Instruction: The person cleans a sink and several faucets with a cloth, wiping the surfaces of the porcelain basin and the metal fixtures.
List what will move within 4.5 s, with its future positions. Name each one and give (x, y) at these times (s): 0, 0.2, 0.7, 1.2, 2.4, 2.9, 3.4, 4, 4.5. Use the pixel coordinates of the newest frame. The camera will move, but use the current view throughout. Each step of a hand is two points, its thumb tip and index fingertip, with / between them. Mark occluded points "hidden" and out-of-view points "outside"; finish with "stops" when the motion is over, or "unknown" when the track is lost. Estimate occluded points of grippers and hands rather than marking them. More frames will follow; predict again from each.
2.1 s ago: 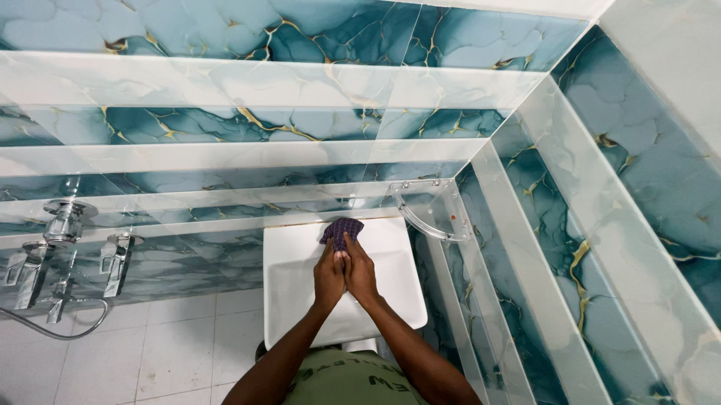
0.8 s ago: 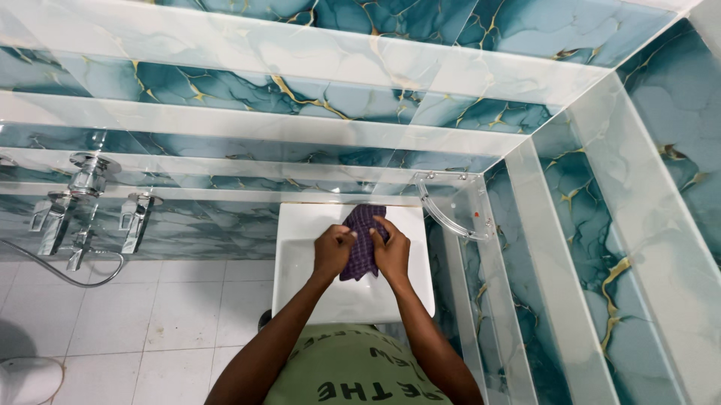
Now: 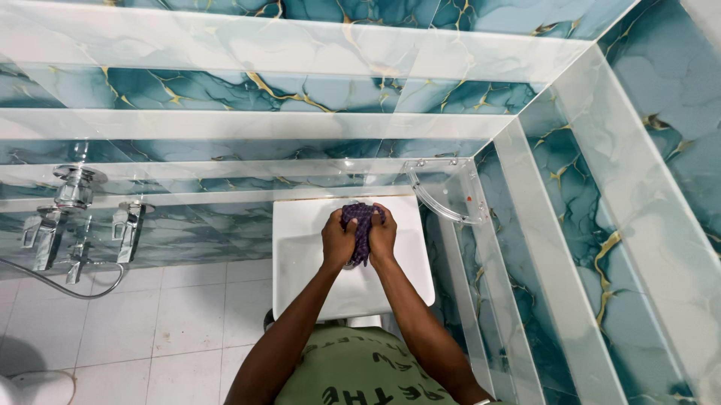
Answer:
purple checkered cloth: (359, 230) (358, 234) (353, 215) (360, 272) (393, 283) (364, 303) (139, 208) (176, 194) (179, 183)
left hand: (355, 219)/(344, 210) (359, 219)/(345, 213) (350, 204)/(334, 186) (354, 243)/(344, 244) (398, 248)/(385, 260) (365, 273)/(350, 280) (151, 217)/(105, 207) (173, 202)/(201, 215) (191, 189)/(165, 193)
right hand: (375, 212)/(371, 205) (367, 219)/(357, 213) (368, 199)/(364, 192) (357, 237)/(353, 242) (400, 256)/(387, 254) (366, 276)/(352, 286) (171, 211)/(173, 195) (139, 222)/(130, 202) (180, 202)/(194, 190)

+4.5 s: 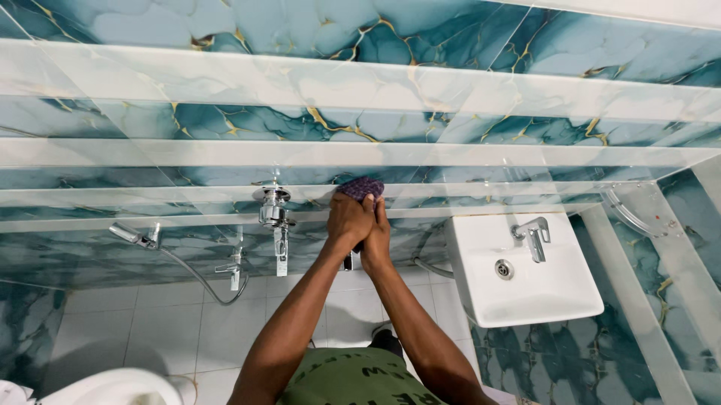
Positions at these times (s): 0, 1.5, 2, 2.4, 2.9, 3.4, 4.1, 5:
purple checkered cloth: (362, 189) (356, 180) (348, 181) (364, 188) (354, 182) stops
left hand: (372, 194)/(340, 197) (347, 190)/(335, 177) (344, 197)/(336, 192) (346, 189)/(339, 185) (341, 204)/(333, 186) (369, 185)/(343, 180) (352, 185)/(357, 200) (359, 185)/(352, 200)
right hand: (370, 206)/(373, 195) (361, 191)/(376, 177) (356, 189)/(360, 177) (394, 189)/(398, 186) (344, 185)/(371, 189) (366, 187)/(348, 193) (349, 202)/(370, 180) (364, 187)/(372, 184)

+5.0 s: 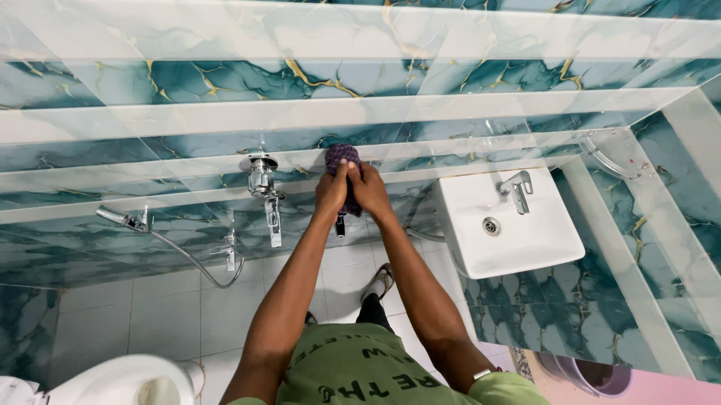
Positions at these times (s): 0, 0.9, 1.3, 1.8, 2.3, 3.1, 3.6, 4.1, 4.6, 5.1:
purple checkered cloth: (342, 163) (351, 194) (344, 167) (350, 167) (345, 173) (342, 163) (345, 160) (344, 164) (346, 171) (342, 165)
left hand: (346, 162)/(341, 179) (354, 192)/(336, 204) (338, 164)/(327, 159) (351, 166)/(337, 162) (338, 166)/(338, 173) (335, 165)/(340, 173) (353, 157)/(339, 174) (332, 169)/(347, 167) (340, 161)/(343, 169) (330, 166)/(344, 165)
right hand: (351, 163)/(359, 159) (359, 187)/(369, 185) (350, 154)/(358, 155) (362, 165)/(364, 164) (353, 158)/(356, 157) (343, 174)/(346, 157) (358, 171)/(361, 161) (334, 176)/(344, 157) (352, 171)/(359, 159) (329, 177)/(338, 157)

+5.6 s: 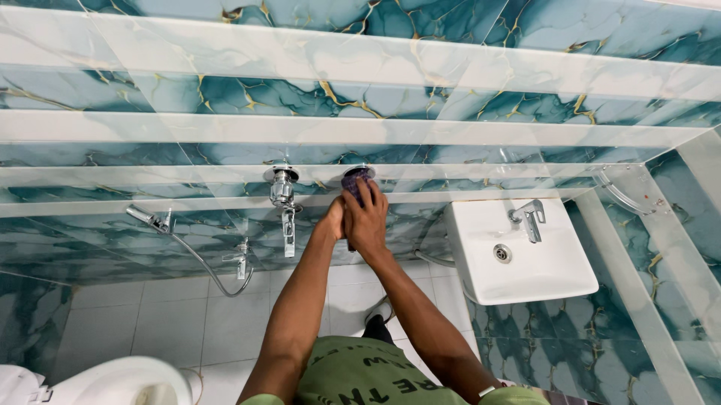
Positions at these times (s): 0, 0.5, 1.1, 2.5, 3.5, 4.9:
purple checkered cloth: (356, 182) (361, 209) (362, 180) (356, 180) (356, 182) (357, 243)
left hand: (351, 189)/(369, 194) (347, 200)/(338, 194) (364, 186)/(354, 171) (343, 183)/(344, 181) (356, 193)/(352, 201) (342, 243)/(340, 231)
right hand: (348, 206)/(346, 190) (375, 216)/(380, 199) (376, 188)/(367, 186) (348, 177)/(368, 182) (364, 188)/(358, 195) (365, 233)/(375, 228)

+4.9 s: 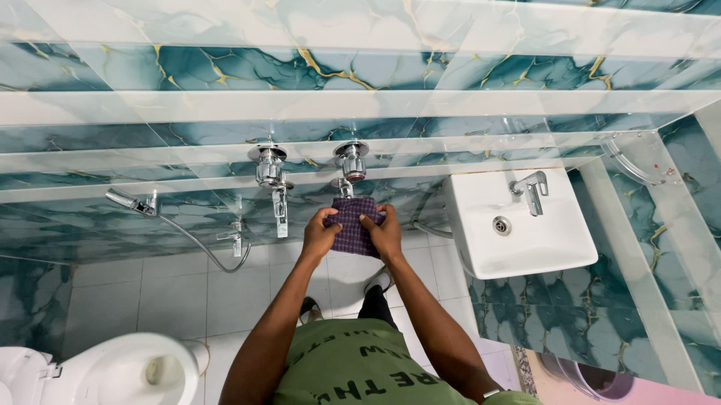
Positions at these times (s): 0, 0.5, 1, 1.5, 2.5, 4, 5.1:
purple checkered cloth: (354, 226) (338, 188) (343, 207) (356, 220) (353, 236) (345, 223) (354, 227)
left hand: (339, 227)/(336, 214) (332, 190)/(339, 193) (341, 204)/(336, 209) (353, 223)/(348, 228) (361, 200)/(344, 206) (335, 201)/(336, 204) (346, 216)/(337, 223)
right hand: (361, 216)/(372, 211) (337, 182)/(348, 180) (344, 194)/(344, 202) (356, 212)/(365, 215) (358, 221)/(353, 221) (353, 202)/(348, 193) (363, 211)/(375, 200)

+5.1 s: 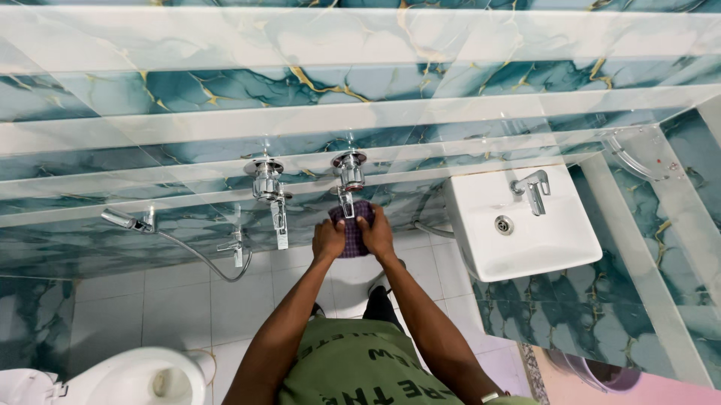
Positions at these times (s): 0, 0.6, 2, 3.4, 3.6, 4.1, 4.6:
purple checkered cloth: (353, 233) (345, 231) (351, 218) (353, 220) (353, 217) (340, 208) (346, 216)
left hand: (344, 222)/(335, 228) (351, 227)/(338, 232) (349, 189)/(345, 197) (359, 187)/(348, 196) (349, 186)/(343, 197) (336, 187)/(346, 190) (343, 188)/(344, 196)
right hand: (361, 217)/(372, 205) (354, 224)/(338, 229) (349, 187)/(338, 191) (358, 190)/(345, 197) (359, 192)/(352, 199) (340, 196)/(353, 198) (353, 193)/(352, 197)

